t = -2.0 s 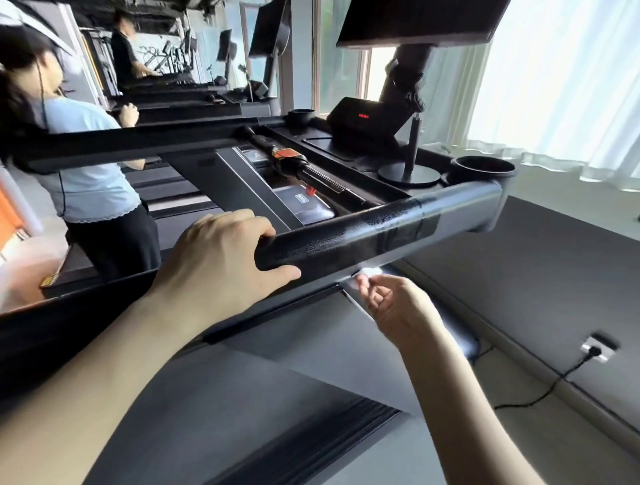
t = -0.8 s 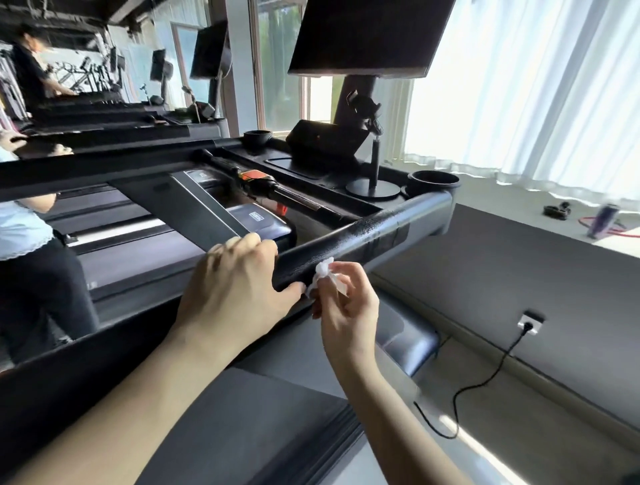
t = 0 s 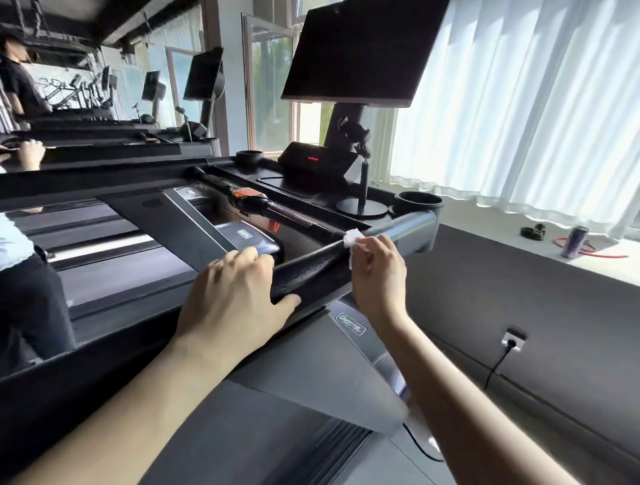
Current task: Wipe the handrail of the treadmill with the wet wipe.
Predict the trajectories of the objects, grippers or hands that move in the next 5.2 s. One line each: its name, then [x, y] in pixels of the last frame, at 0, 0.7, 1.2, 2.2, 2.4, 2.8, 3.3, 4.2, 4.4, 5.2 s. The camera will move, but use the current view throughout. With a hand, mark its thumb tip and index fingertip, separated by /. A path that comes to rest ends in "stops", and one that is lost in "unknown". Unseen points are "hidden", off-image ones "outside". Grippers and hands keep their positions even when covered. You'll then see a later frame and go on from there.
crumpled white wet wipe: [353, 240] [320, 293] [323, 295] [334, 301] [362, 282] [366, 263] [368, 261] [310, 264] [362, 243] [333, 294]
left hand: [303, 294]/[269, 282] [301, 296]/[269, 285] [305, 292]/[271, 282] [303, 295]/[265, 287] [301, 297]/[265, 288] [298, 298]/[266, 286] [296, 300]/[265, 286] [290, 298]/[265, 293] [285, 300]/[263, 294] [275, 305]/[260, 296]
right hand: [359, 246]/[352, 247] [324, 301]/[320, 291] [326, 301]/[326, 298] [337, 312]/[336, 306] [356, 292]/[360, 285] [365, 256]/[363, 267] [376, 263]/[372, 259] [314, 286]/[301, 263] [364, 263]/[354, 256] [330, 308]/[322, 310]

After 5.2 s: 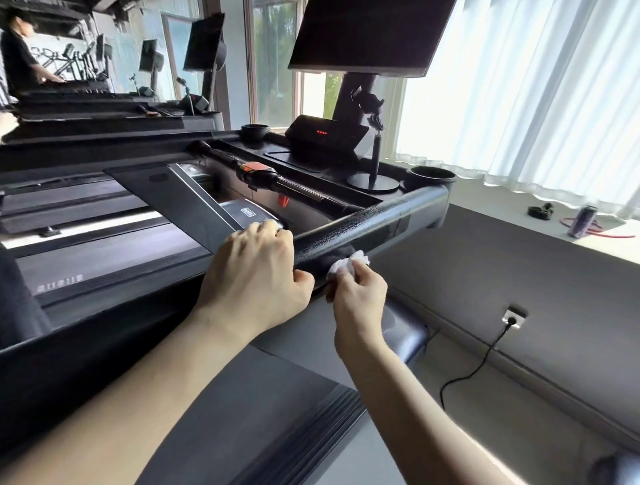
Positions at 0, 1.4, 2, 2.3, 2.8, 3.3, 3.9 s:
crumpled white wet wipe: [348, 265] [394, 250] [367, 267] [412, 234] [415, 231] [411, 231] [410, 222]
left hand: [293, 273]/[278, 265] [373, 239]/[331, 232] [367, 241]/[329, 243] stops
right hand: [344, 278]/[337, 280] [386, 260]/[388, 249] [371, 275]/[363, 272] [408, 234]/[413, 233] [415, 232]/[419, 233] [413, 230]/[415, 228] [409, 225]/[410, 215]

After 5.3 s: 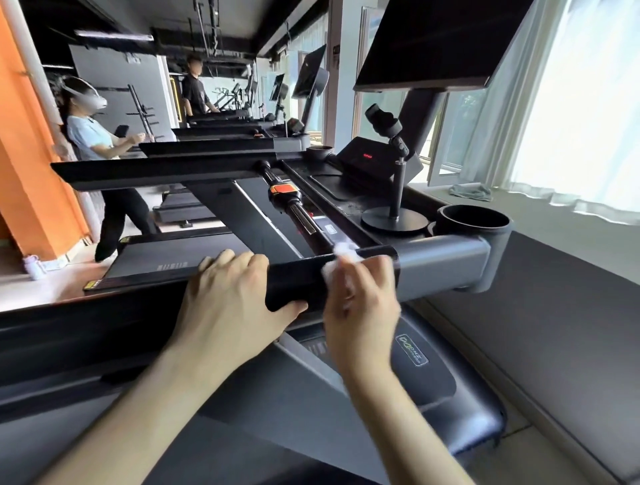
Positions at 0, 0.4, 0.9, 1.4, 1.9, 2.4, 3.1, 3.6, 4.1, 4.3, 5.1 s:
crumpled white wet wipe: [341, 259] [401, 259] [366, 285] [367, 296] [395, 299] [378, 305] [361, 320] [368, 319] [384, 316] [359, 320] [385, 308]
left hand: [303, 299]/[260, 289] [302, 302]/[259, 289] [302, 304]/[261, 287] [303, 303]/[259, 287] [305, 300]/[259, 288] [305, 298]/[259, 285] [305, 299]/[259, 285] [306, 299]/[259, 285] [305, 301]/[256, 287] [305, 300]/[260, 284] [345, 301]/[313, 264]
right hand: [340, 272]/[334, 254] [402, 268]/[396, 251] [370, 288]/[367, 282] [374, 302]/[370, 296] [393, 303]/[392, 299] [378, 305]/[380, 302] [358, 319]/[365, 313] [368, 326]/[362, 312] [386, 322]/[390, 304] [363, 319]/[368, 313] [382, 314]/[387, 299]

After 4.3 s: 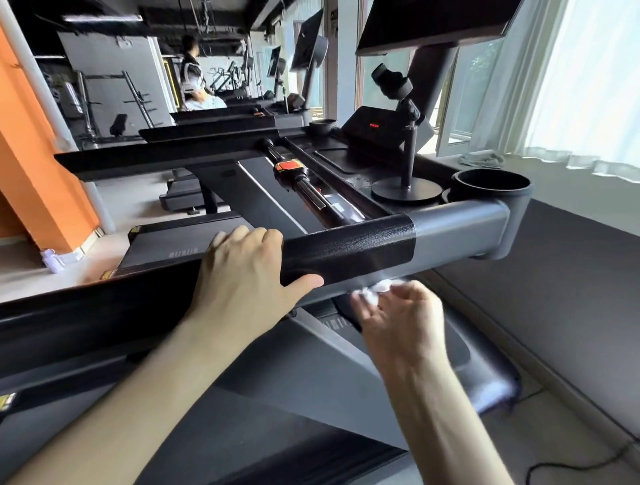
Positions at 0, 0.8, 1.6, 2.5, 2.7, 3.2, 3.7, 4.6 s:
crumpled white wet wipe: [376, 291] [402, 279] [419, 260] [467, 242] [417, 250] [457, 222] [395, 219] [414, 217]
left hand: [320, 273]/[273, 260] [362, 272]/[326, 237] [371, 261]/[333, 245] [367, 264]/[333, 242] stops
right hand: [380, 290]/[385, 283] [398, 284]/[403, 269] [420, 265]/[423, 260] [471, 245]/[471, 247] [419, 254]/[420, 256] [460, 222]/[460, 218] [391, 228]/[386, 236] [416, 227]/[407, 231]

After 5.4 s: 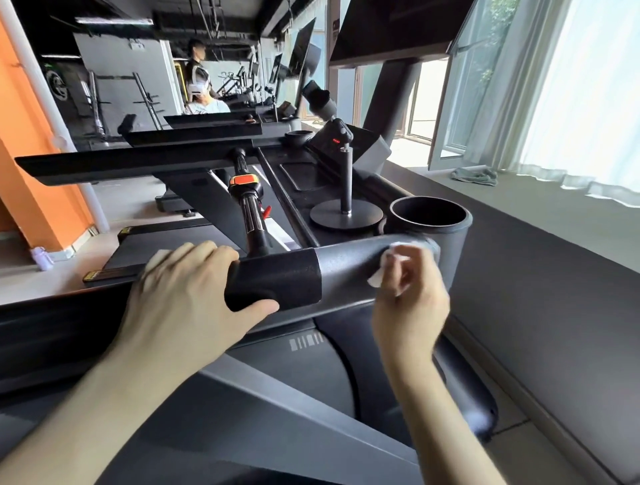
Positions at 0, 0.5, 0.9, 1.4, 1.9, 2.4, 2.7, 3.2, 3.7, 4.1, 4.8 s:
crumpled white wet wipe: [396, 259] [420, 255] [432, 260] [436, 270] [340, 292] [321, 305] [408, 290] [282, 328] [242, 340] [346, 311] [411, 292]
left hand: [276, 302]/[231, 274] [333, 290]/[298, 256] [332, 279]/[302, 254] [333, 277]/[301, 262] [334, 274]/[300, 257] stops
right hand: [397, 258]/[392, 255] [420, 258]/[413, 255] [447, 258]/[441, 259] [445, 266]/[443, 268] [347, 295]/[337, 299] [327, 308]/[323, 310] [412, 281]/[410, 288] [291, 340]/[283, 332] [247, 353]/[242, 337] [351, 317]/[354, 313] [417, 285]/[416, 290]

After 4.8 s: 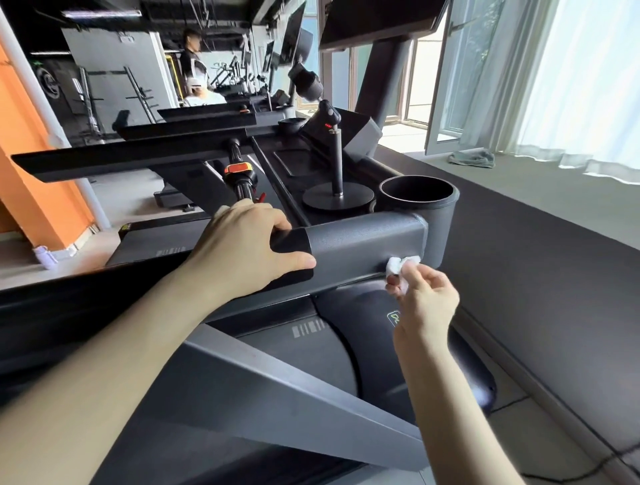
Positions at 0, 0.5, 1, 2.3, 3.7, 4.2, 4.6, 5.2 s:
crumpled white wet wipe: [401, 268] [341, 271] [318, 260] [427, 263] [453, 249] [436, 232] [330, 275] [337, 235]
left hand: [320, 254]/[290, 235] [319, 253]/[289, 239] [318, 251]/[290, 240] [404, 246]/[363, 222] [413, 240]/[372, 215] [413, 243]/[367, 215] [302, 273]/[292, 271] [303, 283]/[290, 265]
right hand: [407, 261]/[406, 266] [345, 263]/[341, 260] [327, 255]/[319, 255] [437, 256]/[435, 261] [456, 253]/[453, 259] [434, 241]/[436, 236] [347, 283]/[333, 282] [349, 246]/[332, 249]

